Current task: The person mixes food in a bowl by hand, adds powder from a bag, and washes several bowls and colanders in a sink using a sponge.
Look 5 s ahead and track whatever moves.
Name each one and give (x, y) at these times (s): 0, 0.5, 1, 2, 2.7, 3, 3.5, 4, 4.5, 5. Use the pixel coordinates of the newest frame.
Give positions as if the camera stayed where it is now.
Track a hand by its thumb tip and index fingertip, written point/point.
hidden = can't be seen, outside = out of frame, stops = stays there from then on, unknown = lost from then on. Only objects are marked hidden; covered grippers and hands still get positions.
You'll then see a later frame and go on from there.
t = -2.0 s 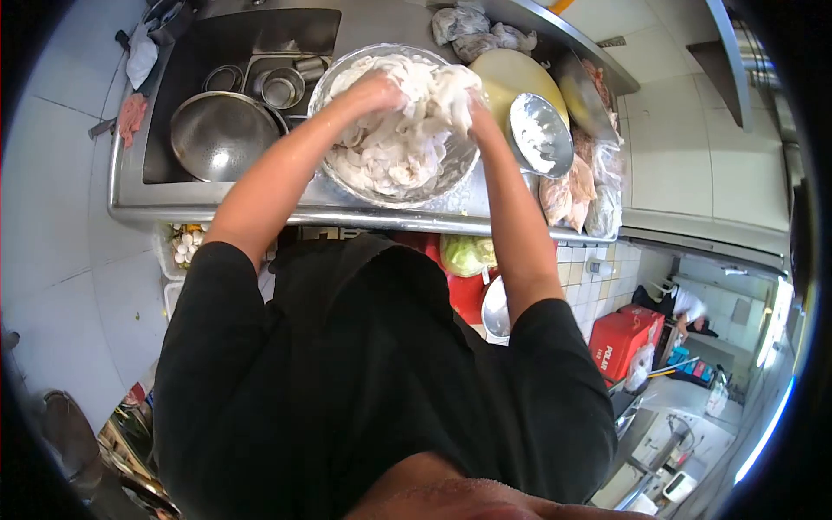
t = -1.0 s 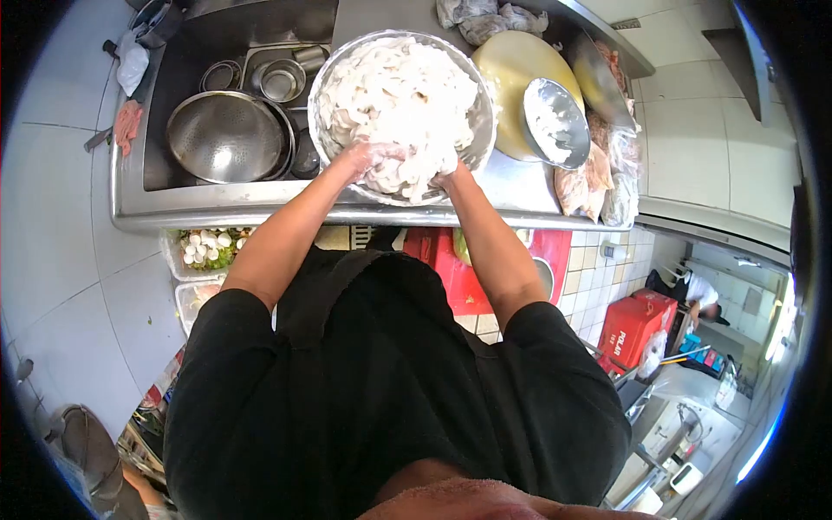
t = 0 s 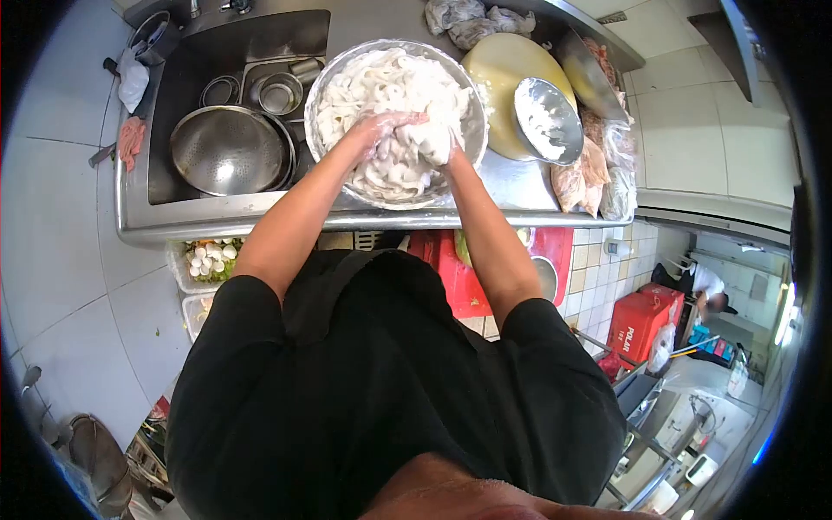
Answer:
left hand: (418, 120)/(425, 124) (372, 98)/(350, 111) (421, 130)/(415, 132) (416, 31)/(407, 58) (417, 67)/(417, 50) (386, 87)/(386, 82) (420, 38)/(421, 21) (433, 82)/(434, 84) (424, 67)/(430, 66) (387, 46)/(374, 42)
right hand: (410, 128)/(403, 125) (449, 121)/(448, 108) (421, 142)/(416, 132) (433, 54)/(429, 41) (412, 81)/(420, 69) (414, 76)/(426, 55) (456, 37)/(440, 20) (471, 26)/(454, 18) (497, 35)/(470, 31) (495, 137)/(485, 117)

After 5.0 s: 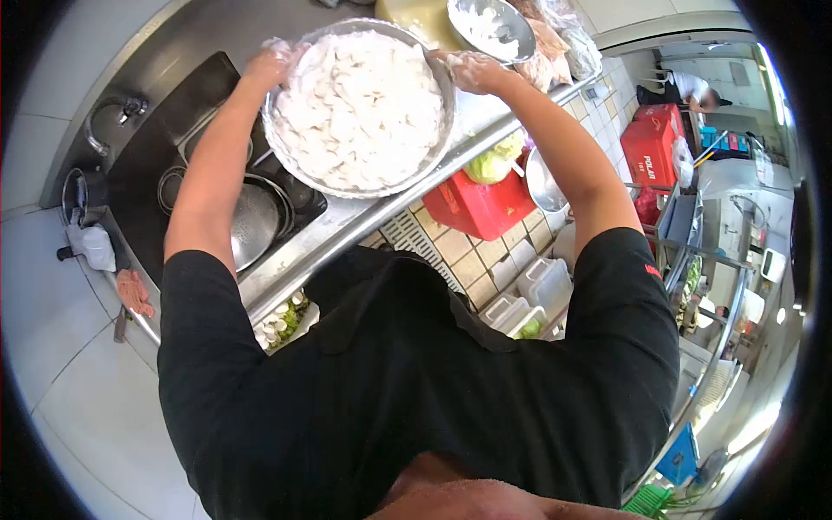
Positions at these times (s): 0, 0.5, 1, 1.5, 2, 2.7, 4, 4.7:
large steel mixing bowl: (360, 108) (372, 115) (373, 132) (373, 131) (370, 143) (377, 116) (388, 120) (388, 120)
batch of white coated meat slices: (360, 110) (374, 116) (376, 135) (376, 133) (374, 145) (379, 118) (387, 119) (387, 119)
left hand: (305, 47)/(287, 50) (285, 85)/(272, 94) (293, 160)/(286, 173) (294, 97)/(275, 100) (290, 175)/(290, 182) (292, 127)/(289, 131) (357, 188)/(357, 175) (226, 181)/(224, 184)
right hand: (456, 68)/(437, 56) (458, 163)/(451, 137) (460, 157)/(457, 137) (464, 138)/(459, 117) (441, 194)/(450, 164) (465, 151)/(465, 128) (382, 158)/(344, 174) (486, 58)/(484, 60)

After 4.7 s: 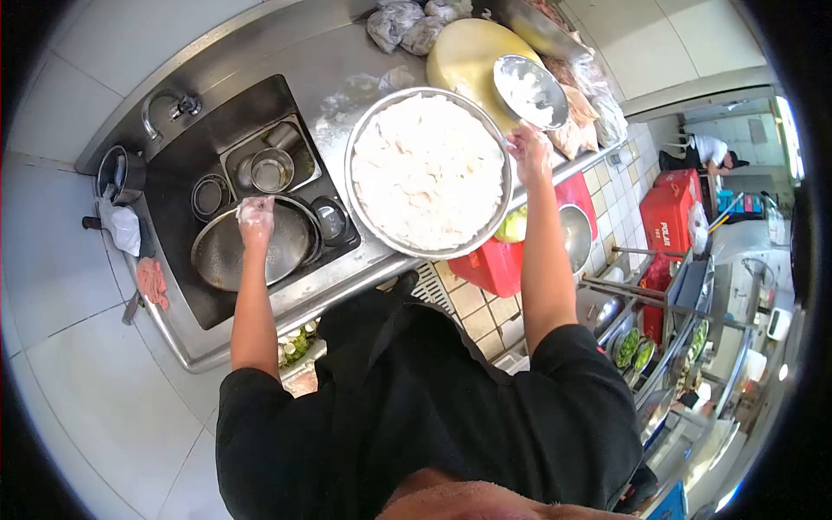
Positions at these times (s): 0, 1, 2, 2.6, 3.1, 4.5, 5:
large steel mixing bowl: (428, 173) (428, 173) (428, 169) (431, 169) (430, 172) (451, 188) (425, 169)
batch of white coated meat slices: (428, 173) (428, 173) (428, 173) (428, 173) (428, 173) (453, 189) (429, 172)
left hand: (269, 200)/(266, 202) (397, 75)/(402, 60) (401, 84)/(395, 77) (419, 133)/(431, 120) (394, 120)/(394, 110) (392, 122)/(400, 106) (376, 112)/(374, 106)
right hand: (524, 124)/(521, 126) (529, 184)/(527, 182) (489, 184)/(497, 173) (493, 185)/(501, 176) (479, 191)/(485, 181) (510, 228)/(523, 220) (483, 206)/(485, 205)

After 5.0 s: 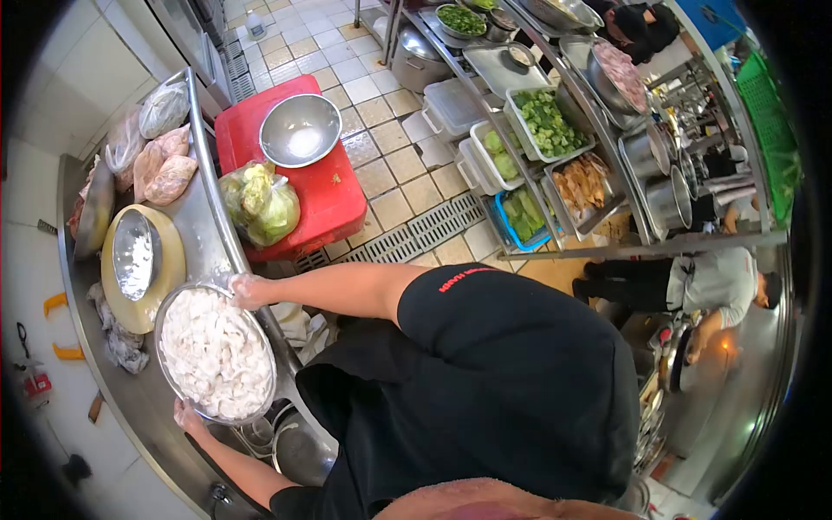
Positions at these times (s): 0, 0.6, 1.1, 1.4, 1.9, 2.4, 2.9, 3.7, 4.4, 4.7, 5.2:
large steel mixing bowl: (216, 354) (224, 361) (267, 248) (367, 95) (476, 43) (494, 55) (488, 51) (504, 45) hidden hidden hidden
batch of white coated meat slices: (216, 354) (224, 361) (268, 245) (366, 96) (477, 42) (493, 54) (487, 51) (504, 45) hidden hidden hidden
left hand: (184, 397)/(182, 393) (200, 421)/(196, 419) (232, 325)/(220, 330) (306, 144)/(294, 144) (445, 42)/(440, 44) (469, 44)/(466, 45) (432, 33)/(429, 38) (298, 149)/(296, 152) (336, 440)/(337, 438) (397, 460)/(396, 460) (374, 504)/(375, 502)
right hand: (233, 304)/(236, 294) (233, 301)/(234, 293) (287, 173)/(283, 180) (387, 65)/(387, 69) (519, 46)/(515, 50) (532, 60)/(528, 64) (506, 61)/(502, 63) (443, 64)/(442, 70) (294, 121)/(294, 128) (250, 150)/(251, 158) (240, 243)/(242, 248)

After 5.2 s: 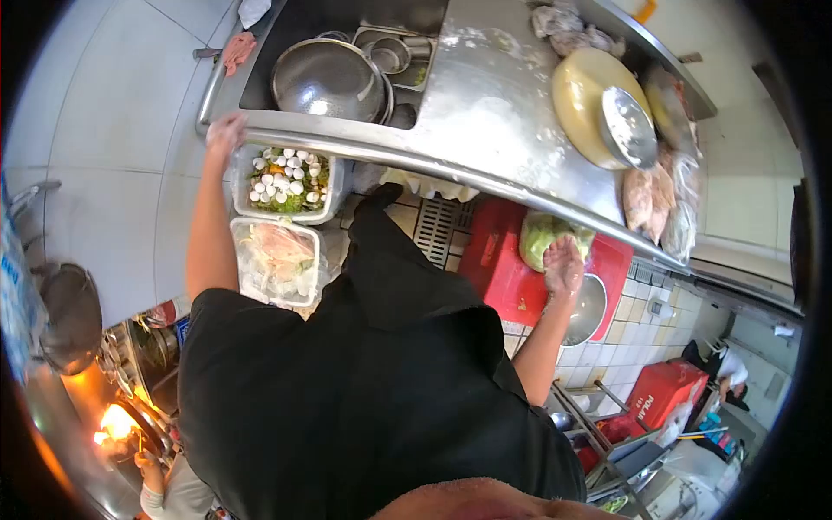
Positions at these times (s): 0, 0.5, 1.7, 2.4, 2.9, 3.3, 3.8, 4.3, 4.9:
left hand: (244, 117)/(244, 117) (356, 103)/(353, 105) outside outside outside outside outside (349, 10)/(355, 18) (341, 2)/(347, 3)
right hand: (573, 241)/(568, 237) (520, 132)/(515, 135) (408, 29)/(407, 35) outside/(341, 0) (336, 4)/(339, 3) (348, 10)/(340, 8) (334, 6)/(325, 11) outside/(329, 4) outside

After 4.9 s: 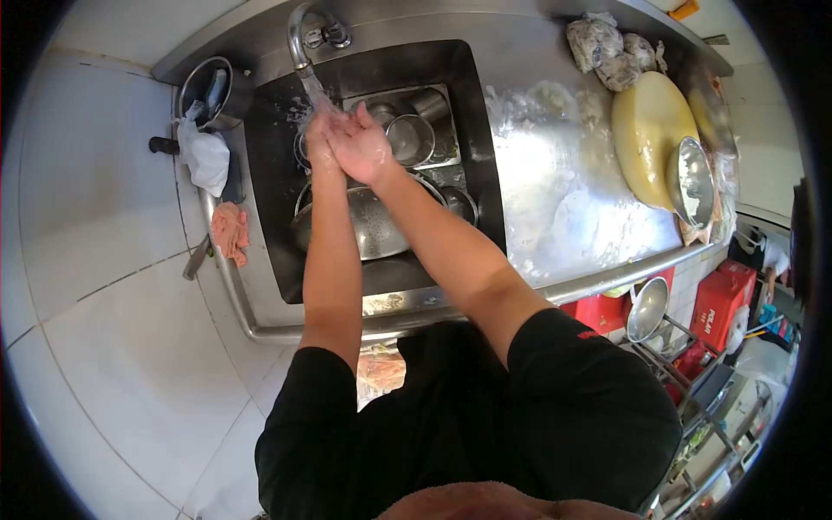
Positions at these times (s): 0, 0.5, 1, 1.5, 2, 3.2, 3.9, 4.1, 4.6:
small steel bowl with white powder: (692, 182) (692, 182) (692, 182) (692, 182) (691, 174) (372, 401) (445, 325) (435, 221) hidden
curved chrome faucet: (296, 18) (296, 18) (296, 18) outside hidden hidden hidden hidden hidden
left hand: (327, 113)/(333, 104) (307, 107)/(329, 100) (351, 131)/(354, 117) outside (458, 244)/(443, 222) (450, 452)/(451, 450) (434, 362)/(434, 348) (418, 262)/(425, 255) (639, 306)/(650, 292)
right hand: (368, 104)/(342, 112) (306, 137)/(315, 108) (367, 116)/(356, 118) (639, 207)/(629, 197) (680, 214)/(684, 221) (389, 402)/(388, 388) (535, 380)/(534, 361) (617, 289)/(618, 275) (649, 278)/(660, 262)

